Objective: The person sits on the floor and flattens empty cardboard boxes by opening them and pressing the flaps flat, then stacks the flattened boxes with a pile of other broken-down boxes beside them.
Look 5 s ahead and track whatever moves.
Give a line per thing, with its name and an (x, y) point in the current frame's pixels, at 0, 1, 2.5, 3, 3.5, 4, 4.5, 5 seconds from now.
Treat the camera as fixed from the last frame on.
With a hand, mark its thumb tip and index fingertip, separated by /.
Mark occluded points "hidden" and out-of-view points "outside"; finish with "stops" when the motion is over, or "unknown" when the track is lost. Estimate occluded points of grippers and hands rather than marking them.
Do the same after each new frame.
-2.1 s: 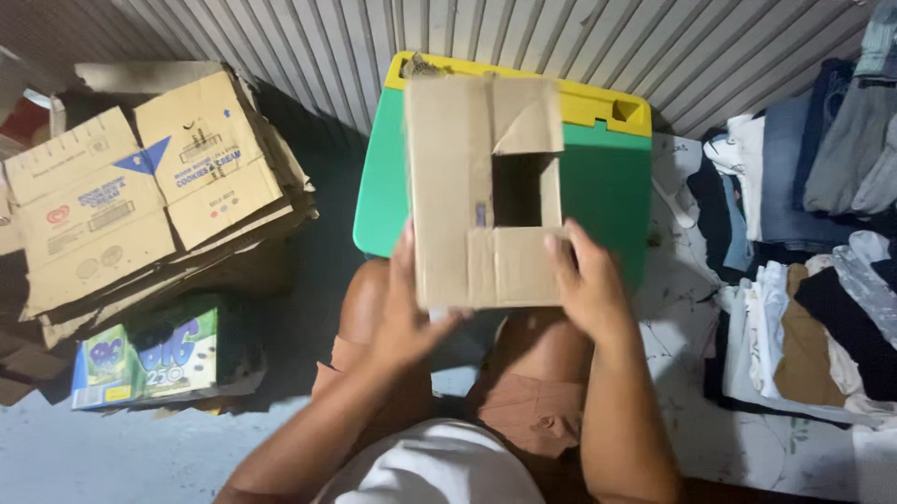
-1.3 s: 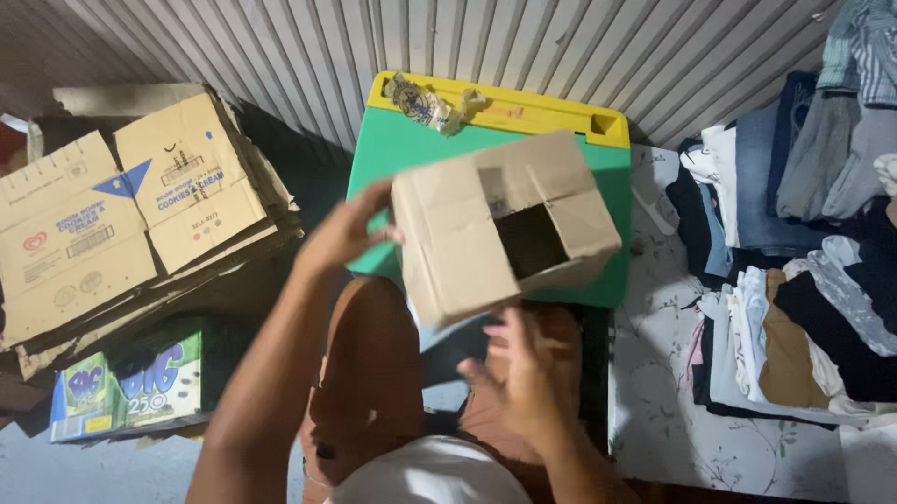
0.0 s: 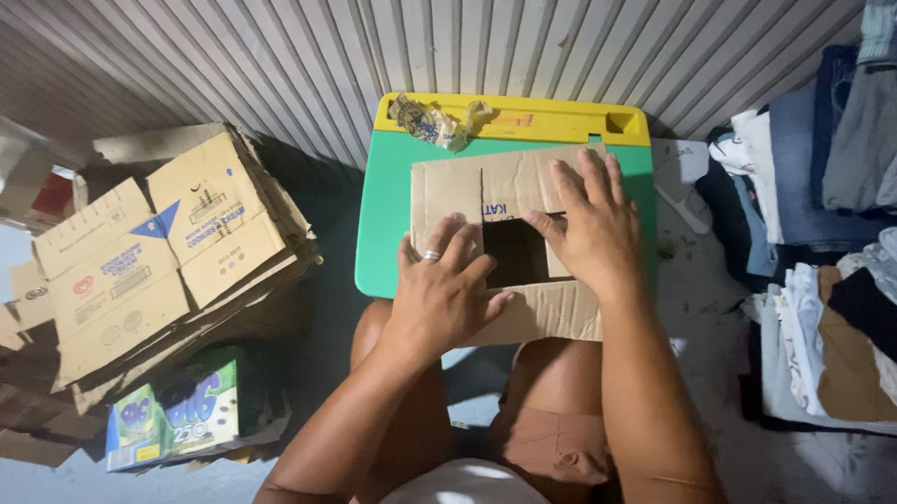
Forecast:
small brown cardboard box: (507, 245) (527, 247) (525, 238) (528, 240) (526, 244) (527, 242) (525, 246) (522, 250)
left hand: (506, 301)/(485, 269) (513, 299)/(489, 268) (508, 302)/(488, 267) (509, 306)/(489, 272) (510, 308)/(489, 275) (510, 309)/(490, 274) (509, 314)/(495, 270) (507, 314)/(503, 255)
right hand: (528, 215)/(558, 165) (462, 201)/(480, 164) (456, 193)/(481, 167) (461, 185)/(486, 172) (475, 172)/(481, 164) (454, 197)/(482, 171) (450, 195)/(468, 174) (443, 217)/(453, 183)

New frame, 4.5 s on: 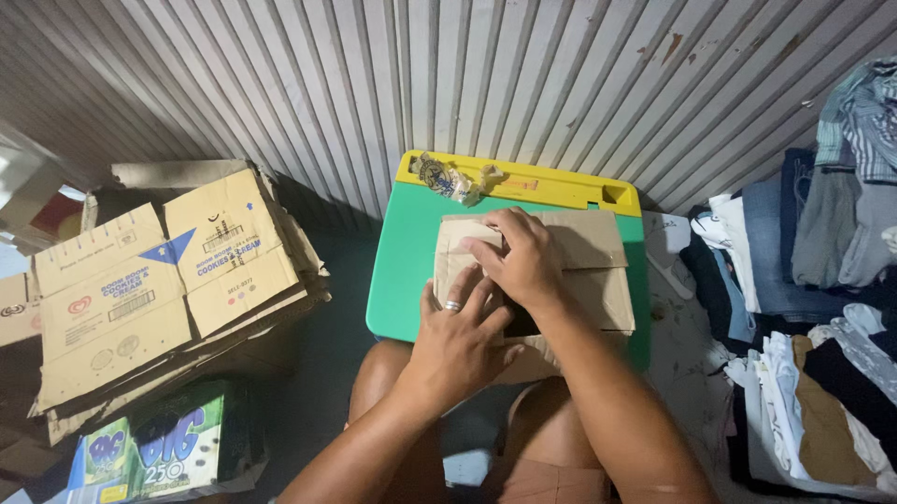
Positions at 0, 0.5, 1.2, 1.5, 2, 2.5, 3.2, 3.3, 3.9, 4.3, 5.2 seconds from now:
small brown cardboard box: (534, 291) (533, 294) (531, 297) (531, 300) (532, 298) (533, 301) (531, 313) (530, 313) (529, 305) (522, 292) (515, 292)
left hand: (517, 354)/(505, 312) (515, 355)/(514, 299) (481, 257)/(460, 209) (488, 247)/(466, 226) (478, 245)/(458, 235) (469, 242)/(456, 239) (471, 244)/(457, 239) (471, 247)/(458, 240) (484, 253)/(462, 245) (418, 241)/(418, 233) (468, 305)/(445, 246)
right hand: (468, 242)/(486, 224) (465, 259)/(476, 230) (500, 233)/(491, 226) (505, 226)/(499, 224) (525, 263)/(490, 232) (509, 252)/(508, 217) (498, 235)/(501, 191) (498, 230)/(500, 189) (496, 199)/(512, 198) (525, 235)/(543, 189) (518, 235)/(538, 193)

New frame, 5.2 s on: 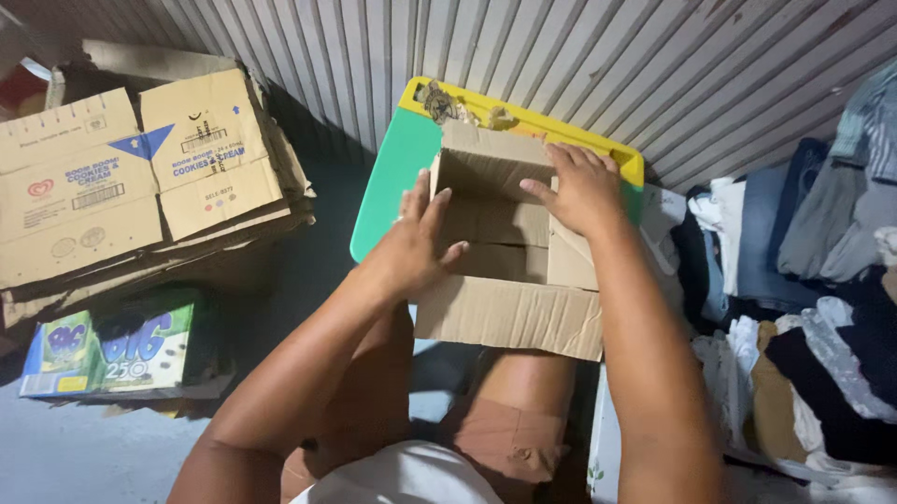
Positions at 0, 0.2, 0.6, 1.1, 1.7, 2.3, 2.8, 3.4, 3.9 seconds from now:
small brown cardboard box: (512, 245) (516, 242) (523, 255) (528, 261) (556, 260) (547, 253) stops
left hand: (464, 250)/(448, 186) (442, 255)/(457, 199) (430, 251)/(438, 191) (447, 263)/(426, 212) (477, 276)/(448, 241) (472, 235)/(474, 225) (470, 231)/(472, 220) (470, 245)/(476, 229) (464, 239)/(476, 226)
right hand: (524, 187)/(550, 146) (545, 165)/(571, 141) (666, 145)/(650, 139) (564, 233)/(573, 190) (493, 238)/(487, 221) (498, 229)/(494, 214) (501, 226)/(494, 213) stops

